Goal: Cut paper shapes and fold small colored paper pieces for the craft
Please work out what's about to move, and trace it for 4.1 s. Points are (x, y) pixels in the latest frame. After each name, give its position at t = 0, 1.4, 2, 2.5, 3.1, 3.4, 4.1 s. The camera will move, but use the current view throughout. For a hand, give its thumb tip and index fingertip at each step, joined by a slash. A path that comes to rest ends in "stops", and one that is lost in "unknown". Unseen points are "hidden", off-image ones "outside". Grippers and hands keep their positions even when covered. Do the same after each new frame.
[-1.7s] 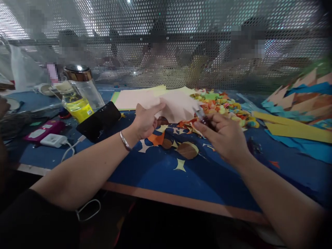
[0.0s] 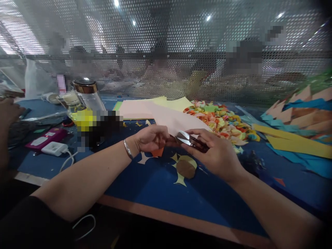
pale pink paper sheet: hidden (172, 121) (175, 122) (176, 125) (167, 113) (169, 114) (170, 121)
small dark-handled scissors: (191, 141) (192, 140) (192, 142) (191, 144) (193, 134) (193, 138) (193, 133)
small round brown cardboard template: hidden hidden hidden hidden (173, 122) (174, 122) (183, 128)
right hand: (183, 144)/(183, 134) (183, 145)/(185, 135) (186, 147)/(183, 135) (185, 148)/(181, 137) (189, 136)/(189, 144) (191, 133)/(191, 146) (192, 130)/(194, 146)

